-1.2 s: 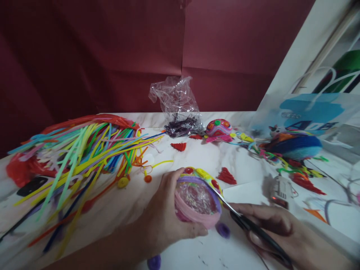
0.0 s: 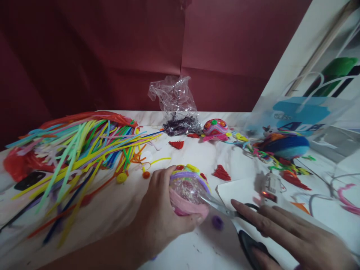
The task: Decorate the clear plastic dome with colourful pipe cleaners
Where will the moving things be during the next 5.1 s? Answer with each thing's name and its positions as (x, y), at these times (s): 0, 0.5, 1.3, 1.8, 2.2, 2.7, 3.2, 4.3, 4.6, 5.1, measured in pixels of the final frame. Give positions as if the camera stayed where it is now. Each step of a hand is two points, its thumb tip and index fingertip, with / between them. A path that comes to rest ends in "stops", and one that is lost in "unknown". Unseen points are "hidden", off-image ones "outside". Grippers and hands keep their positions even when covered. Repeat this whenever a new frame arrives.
black-handled scissors: (238, 223) (234, 221) (233, 222) (234, 224) (235, 222) (232, 225) (233, 223) (231, 218) (231, 219) (232, 214)
left hand: (200, 213)/(176, 168) (198, 210)/(177, 169) (197, 215)/(180, 170) (197, 214)/(181, 171) (198, 214)/(180, 170) (198, 215)/(182, 171) stops
right hand: (238, 228)/(228, 199) (261, 235)/(233, 205) (251, 235)/(228, 206) (254, 236)/(229, 210) (259, 238)/(234, 211) (251, 242)/(227, 211) (251, 236)/(228, 210) (250, 231)/(224, 203) (247, 228)/(226, 203) (250, 219)/(225, 199)

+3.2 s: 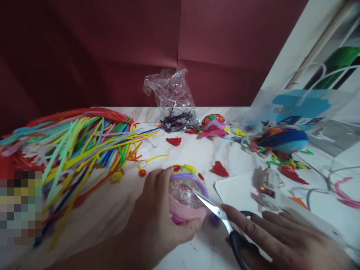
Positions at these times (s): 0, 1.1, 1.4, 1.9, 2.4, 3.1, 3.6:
clear plastic dome decorated with pipe cleaners: (187, 195) (188, 195) (188, 196) (188, 196) (190, 198) (191, 201) (194, 203)
black-handled scissors: (229, 224) (228, 218) (227, 219) (229, 214) (234, 219) (233, 214) (236, 211)
left hand: (195, 213)/(177, 169) (195, 214)/(177, 170) (195, 215)/(179, 170) (192, 215)/(178, 170) (194, 218)/(179, 171) (194, 226)/(180, 173) (197, 229)/(185, 174)
right hand: (248, 238)/(225, 209) (247, 231)/(221, 202) (245, 229)/(223, 202) (248, 220)/(221, 198) (254, 226)/(225, 201) (251, 220)/(223, 195) (259, 220)/(227, 194)

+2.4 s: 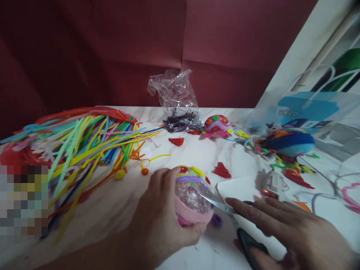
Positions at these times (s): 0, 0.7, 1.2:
black-handled scissors: (236, 219) (236, 214) (239, 211)
left hand: (197, 217)/(182, 170) (197, 225)/(183, 173) (199, 227)/(188, 173)
right hand: (257, 228)/(228, 201) (255, 221)/(226, 195) (262, 221)/(230, 195)

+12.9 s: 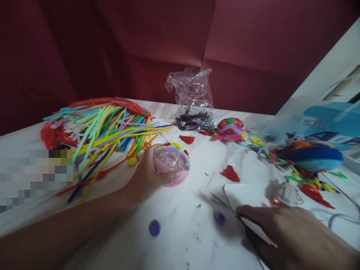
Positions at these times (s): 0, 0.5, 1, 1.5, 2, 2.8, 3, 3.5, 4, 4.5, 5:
clear plastic dome decorated with pipe cleaners: (172, 164) (173, 172) (179, 176) (183, 170) (185, 170) (181, 171) (180, 171) (178, 163) stops
black-handled scissors: (243, 221) (229, 201) (210, 203) (213, 192) (218, 185) (218, 187) (214, 188) (216, 195) (217, 211) (234, 202) (224, 223)
left hand: (181, 173)/(163, 147) (169, 183)/(163, 153) (174, 192)/(169, 157) (183, 185)/(178, 150) (184, 186)/(183, 150) (182, 187)/(176, 151) (182, 187)/(176, 151) (182, 175)/(174, 163) (178, 200)/(168, 209) (167, 187)/(154, 206) (185, 219)/(184, 227)
right hand: (262, 229)/(241, 220) (240, 206)/(227, 195) (226, 209)/(204, 188) (228, 192)/(208, 176) (236, 190)/(214, 174) (233, 192)/(209, 176) (234, 192)/(211, 178) (228, 198)/(210, 181) (243, 216)/(213, 196) (253, 209)/(229, 189) (245, 227)/(214, 204)

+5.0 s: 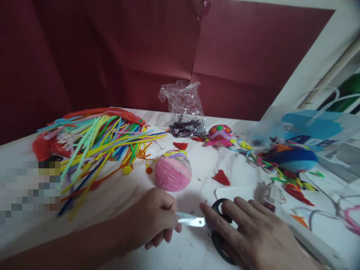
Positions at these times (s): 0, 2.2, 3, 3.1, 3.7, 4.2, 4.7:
clear plastic dome decorated with pipe cleaners: (173, 171) (157, 180) (159, 187) (159, 187) (161, 191) stops
black-handled scissors: (210, 224) (226, 166) stops
right hand: (228, 226)/(203, 207) (164, 193)/(165, 156) (167, 200)/(168, 168) (167, 201)/(169, 168) (172, 188)/(172, 171) (168, 199)/(171, 174) (168, 189)/(170, 171)

